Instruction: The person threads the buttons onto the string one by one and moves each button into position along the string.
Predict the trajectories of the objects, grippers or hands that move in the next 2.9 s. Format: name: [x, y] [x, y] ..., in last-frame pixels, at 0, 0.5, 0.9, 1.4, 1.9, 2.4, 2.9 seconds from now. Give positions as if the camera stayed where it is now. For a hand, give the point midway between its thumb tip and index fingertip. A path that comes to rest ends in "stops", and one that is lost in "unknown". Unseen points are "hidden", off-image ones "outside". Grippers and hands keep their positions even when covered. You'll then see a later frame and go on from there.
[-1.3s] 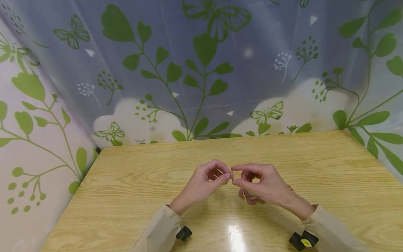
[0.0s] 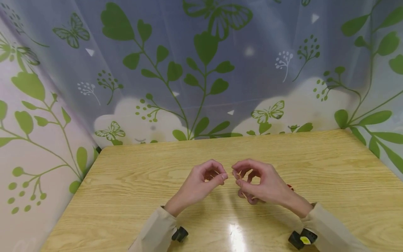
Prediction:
pinkish-brown button: [237, 176] [234, 177] [232, 180] [230, 185] [230, 189] [230, 193] [231, 195]
thin yellow string: [232, 175] [230, 175] [227, 177] [224, 180] [224, 184] [223, 187] [222, 190]
left hand: [225, 173] [220, 170] [215, 167] [210, 166] [207, 166] [205, 165] [203, 167]
right hand: [233, 173] [232, 176] [230, 178] [229, 183] [228, 187] [229, 191] [229, 193]

